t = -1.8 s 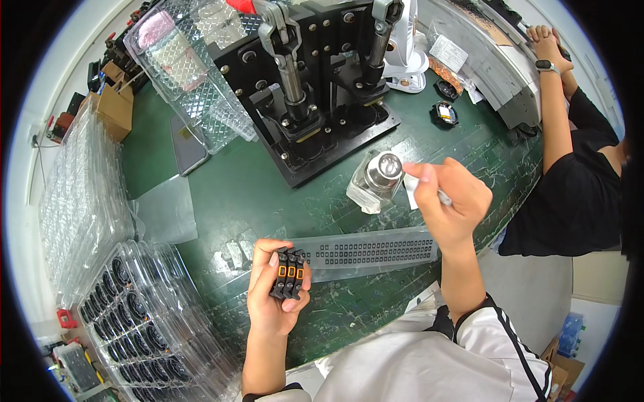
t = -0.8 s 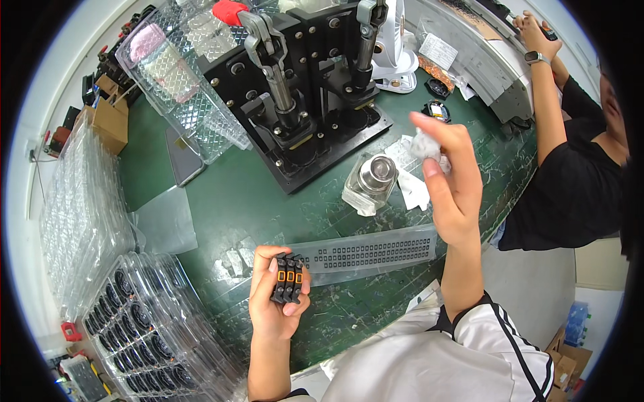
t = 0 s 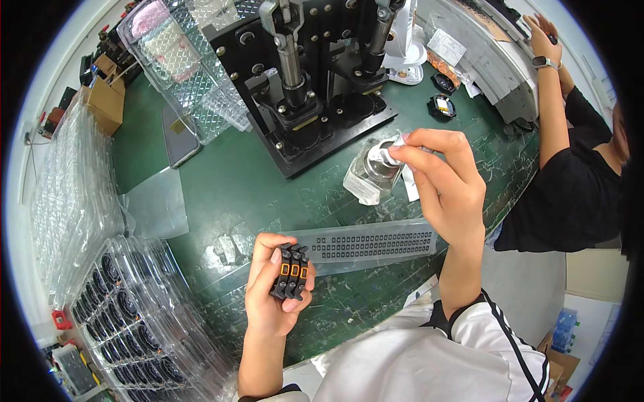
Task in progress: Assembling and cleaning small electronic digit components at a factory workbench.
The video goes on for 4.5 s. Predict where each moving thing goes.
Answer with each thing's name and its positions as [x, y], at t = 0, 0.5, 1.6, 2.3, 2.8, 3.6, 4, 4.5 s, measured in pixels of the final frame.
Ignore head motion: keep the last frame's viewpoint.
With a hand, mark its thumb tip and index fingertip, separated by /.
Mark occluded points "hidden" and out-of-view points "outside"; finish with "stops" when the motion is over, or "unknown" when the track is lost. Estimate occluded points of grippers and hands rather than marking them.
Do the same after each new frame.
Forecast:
stack of three black watch cases with orange buttons: [292, 271] [309, 278] [297, 276] [301, 281] [286, 281] [314, 236] [295, 232] [303, 226]
crumpled white cleaning cloth: [390, 154] [409, 177] [307, 269] [308, 259] [304, 264] [334, 218] [305, 224] [318, 209]
left hand: [276, 252]/[286, 237] [289, 251]/[307, 234] [282, 251]/[297, 236] [283, 254]/[301, 243] [279, 259]/[292, 239] [296, 219]/[304, 218] [279, 217]/[288, 215] [288, 212]/[296, 212]
right hand: [419, 165]/[404, 153] [411, 180]/[409, 172] [331, 280]/[319, 277] [329, 269]/[318, 266] [327, 278]/[313, 278] [347, 218]/[340, 213] [331, 234]/[314, 223] [332, 209]/[322, 201]

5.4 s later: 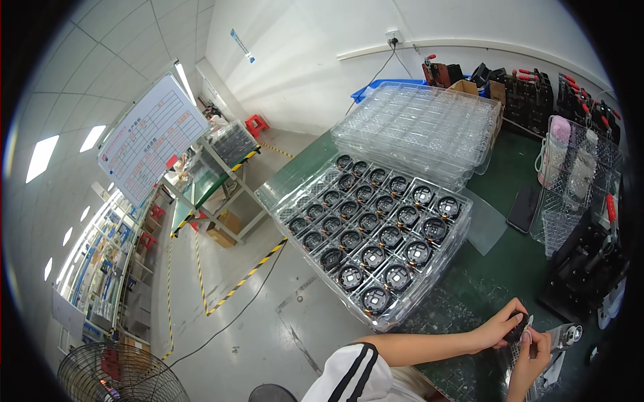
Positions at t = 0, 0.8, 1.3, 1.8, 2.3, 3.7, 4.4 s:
stack of three black watch cases with orange buttons: [516, 328] [515, 327] [506, 333] [509, 337] [510, 334] [507, 343] [508, 340]
crumpled white cleaning cloth: [529, 327] [528, 329] [519, 334] [530, 334] [524, 331] stops
right hand: [528, 336]/[528, 335] [527, 338]/[527, 337] [520, 345]/[525, 339] [531, 343]/[535, 334] [520, 342]/[530, 329] [524, 348]/[538, 336] [520, 348]/[530, 338]

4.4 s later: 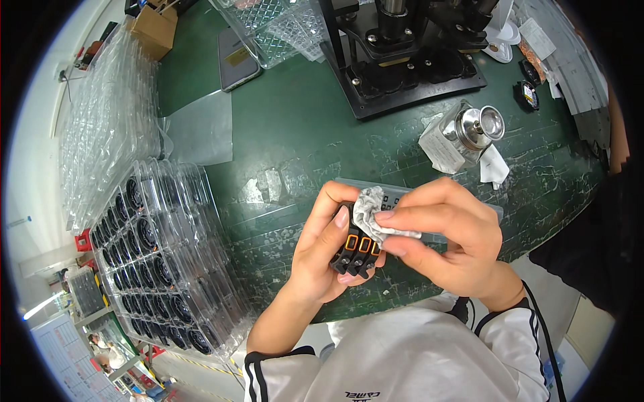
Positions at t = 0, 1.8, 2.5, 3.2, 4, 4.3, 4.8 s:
stack of three black watch cases with orange buttons: [357, 244] [358, 220] [124, 328] [117, 305] hidden hidden hidden
crumpled white cleaning cloth: [373, 214] [387, 213] [420, 155] [416, 150] [417, 153] [349, 192] [359, 217]
left hand: [335, 211]/[354, 200] [345, 195]/[359, 181] [124, 324]/[118, 315] [115, 307]/[115, 293] [115, 293]/[108, 283] [116, 307]/[115, 305] [119, 315]/[115, 305]
right hand: [394, 236]/[391, 220] [400, 232]/[383, 240] [429, 156]/[422, 149] [424, 148]/[419, 140] [424, 152]/[419, 144] [372, 210]/[355, 196] [482, 237]/[489, 228]

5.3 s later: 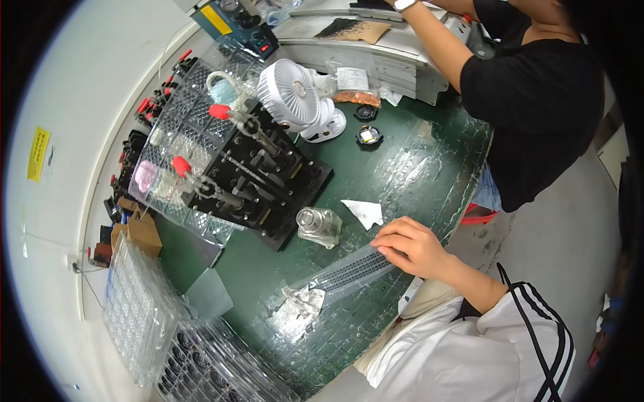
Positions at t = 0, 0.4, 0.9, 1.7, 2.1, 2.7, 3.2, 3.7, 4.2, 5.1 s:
black watch case with orange button: hidden hidden hidden hidden [414, 180] [367, 244] [303, 299] [286, 302] [275, 300] [281, 305]
clear strip of small black stickers: [351, 270] [351, 270] [351, 270] [351, 270] [351, 270] [351, 270] [351, 270] [327, 281] [336, 271] hidden
left hand: outside outside outside outside outside outside [295, 297]/[291, 291] [283, 300]/[285, 295] [270, 296]/[271, 292] [280, 296]/[285, 284]
right hand: [384, 249]/[378, 244] [392, 233]/[386, 231] [392, 227]/[385, 224] [394, 224]/[387, 219] [395, 235]/[388, 231] [383, 260]/[381, 262] [324, 285]/[306, 276] [315, 278]/[306, 275] [314, 283]/[304, 278] [295, 298]/[292, 292]

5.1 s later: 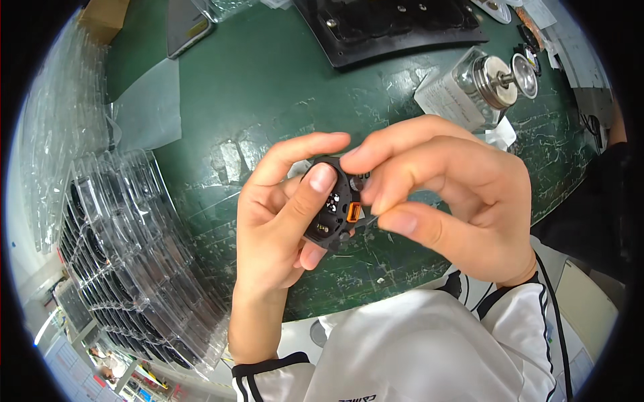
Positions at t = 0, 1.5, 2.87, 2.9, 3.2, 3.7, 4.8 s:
crumpled white cleaning cloth: hidden hidden [462, 241] [459, 249] [337, 292] [308, 274] [355, 294]
black watch case with orange button: [331, 202] [328, 203] [302, 261] [308, 264] [314, 254] [328, 197] [327, 265]
left hand: [316, 164]/[334, 140] [317, 163]/[331, 144] [279, 205]/[314, 173] [283, 211]/[319, 178] [310, 209]/[336, 180] [301, 200]/[324, 166] [310, 215]/[329, 188]
right hand: [396, 213]/[391, 191] [378, 210]/[376, 192] [457, 238]/[475, 213] [458, 247]/[479, 227] [365, 283]/[351, 279] [344, 264]/[334, 254] [359, 281]/[362, 285]

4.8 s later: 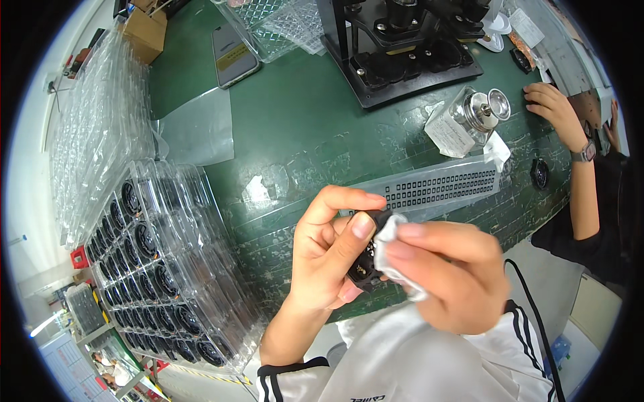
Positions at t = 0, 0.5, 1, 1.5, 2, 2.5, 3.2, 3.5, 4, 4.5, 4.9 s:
crumpled white cleaning cloth: [393, 253] [416, 254] [539, 204] hidden hidden hidden hidden [413, 186] [417, 186] [435, 181] [452, 177]
black watch case with orange button: [367, 251] [297, 234] [267, 190] stops
black watch case with orange button: [540, 174] [540, 174] [543, 176] [376, 201] [329, 183] [335, 177] [335, 177] [336, 177] [343, 196] [335, 181] [349, 187]
clear strip of small black stickers: [435, 188] [435, 188] [435, 188] [435, 188] [410, 195] [411, 189] [414, 188] [416, 187] [415, 196] [415, 182] [402, 180]
left hand: [356, 213]/[369, 194] [278, 213]/[285, 185] [249, 176]/[241, 155] [349, 202]/[334, 187] [308, 176]/[317, 163] [317, 169]/[326, 161] unknown
right hand: [391, 263]/[397, 250] [425, 264]/[426, 248] [532, 193]/[540, 187] [405, 250]/[397, 220] [399, 193]/[399, 179] [396, 184]/[396, 173] [398, 188]/[400, 177] [396, 185]/[394, 170] [404, 188]/[401, 177] [398, 186]/[390, 169] [416, 173]/[415, 166]

